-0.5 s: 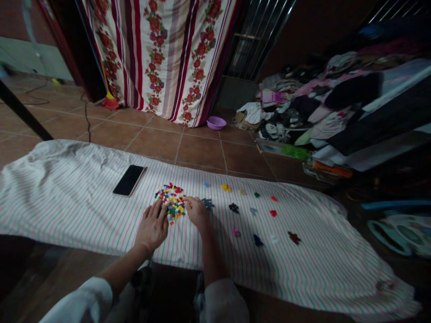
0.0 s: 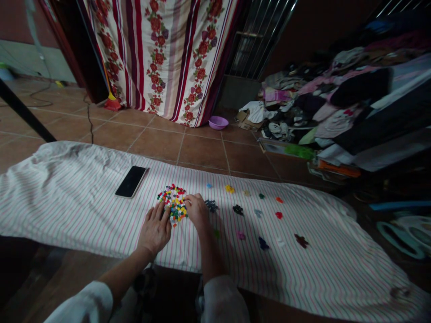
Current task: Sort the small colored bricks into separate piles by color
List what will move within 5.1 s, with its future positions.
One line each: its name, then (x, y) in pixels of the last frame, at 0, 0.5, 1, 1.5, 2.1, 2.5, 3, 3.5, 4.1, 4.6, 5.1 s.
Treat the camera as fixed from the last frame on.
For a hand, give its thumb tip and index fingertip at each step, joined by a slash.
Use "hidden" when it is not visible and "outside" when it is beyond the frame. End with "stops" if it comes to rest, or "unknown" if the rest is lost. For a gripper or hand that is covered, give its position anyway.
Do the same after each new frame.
small black brick: hidden (184, 199) (186, 196) (186, 195) (219, 194) (243, 202) (245, 208) (242, 209) stops
right hand: (188, 201)/(184, 200) (187, 199)/(185, 201) (189, 198)/(185, 198) (189, 196)/(186, 195) (221, 197)/(217, 193) (246, 206)/(241, 201) (249, 211)/(243, 206) (244, 212)/(239, 206) stops

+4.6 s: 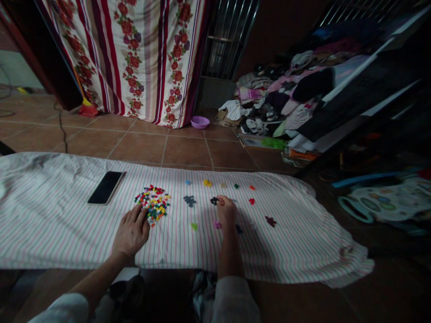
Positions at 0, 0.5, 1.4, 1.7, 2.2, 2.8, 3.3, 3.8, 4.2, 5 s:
small dark gray brick: hidden hidden hidden hidden hidden hidden (163, 193) (164, 192) (176, 191) (193, 192)
right hand: (220, 203)/(215, 198) (221, 202)/(216, 197) (189, 198)/(185, 196) (173, 202)/(168, 200) (171, 197)/(165, 193) (166, 197)/(163, 195) (166, 195)/(162, 192) (169, 195)/(163, 191) (177, 193)/(174, 190) (195, 196)/(192, 191)

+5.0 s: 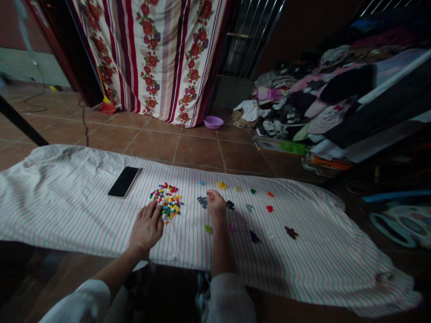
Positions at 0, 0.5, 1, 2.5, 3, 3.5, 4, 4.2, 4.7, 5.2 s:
small dark gray brick: hidden hidden hidden hidden (169, 191) (177, 190) (206, 190) (210, 194) (208, 196) (207, 199)
right hand: (209, 197)/(206, 193) (207, 198)/(203, 195) (209, 199)/(202, 195) (166, 197)/(161, 196) (173, 194)/(166, 191) (180, 193)/(176, 190) (208, 193)/(206, 188) (213, 198)/(208, 193) (211, 200)/(207, 195) (209, 201)/(206, 197)

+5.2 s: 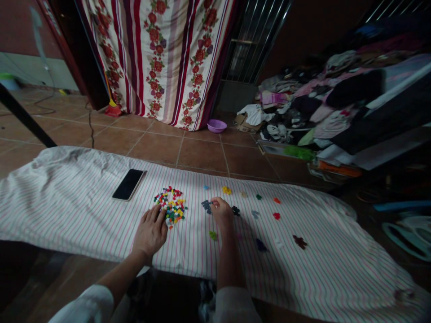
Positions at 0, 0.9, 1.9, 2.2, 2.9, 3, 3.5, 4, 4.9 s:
small dark gray brick: hidden hidden hidden hidden hidden (169, 196) (204, 195) (214, 202) (212, 204)
right hand: (213, 205)/(210, 202) (212, 205)/(208, 202) (178, 198)/(175, 197) (168, 200)/(164, 196) (169, 198)/(166, 197) (172, 198)/(168, 197) (205, 196)/(202, 194) (217, 204)/(213, 202) (217, 207)/(211, 203)

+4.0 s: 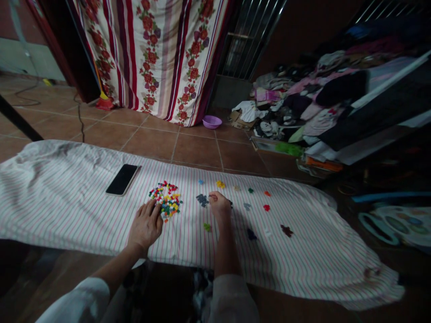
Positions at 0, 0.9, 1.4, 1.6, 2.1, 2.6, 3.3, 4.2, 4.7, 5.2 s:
right hand: (211, 198)/(208, 196) (211, 201)/(205, 198) (193, 197)/(186, 196) (187, 201)/(180, 201) (176, 200)/(167, 196) (186, 203)/(175, 204) (181, 202)/(170, 203) (166, 205)/(163, 203) stops

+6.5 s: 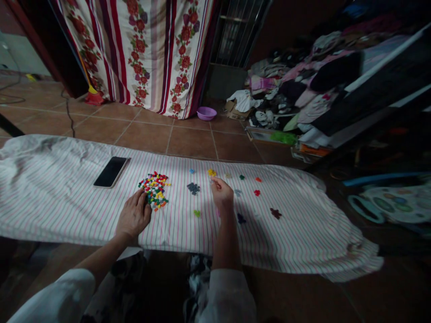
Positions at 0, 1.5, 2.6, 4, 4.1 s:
small light gray brick: (211, 179) (242, 192) (241, 193) hidden hidden
right hand: (213, 184)/(210, 179) (247, 198)/(243, 192) (246, 194)/(243, 190) (163, 200)/(159, 200) (163, 200)/(159, 200)

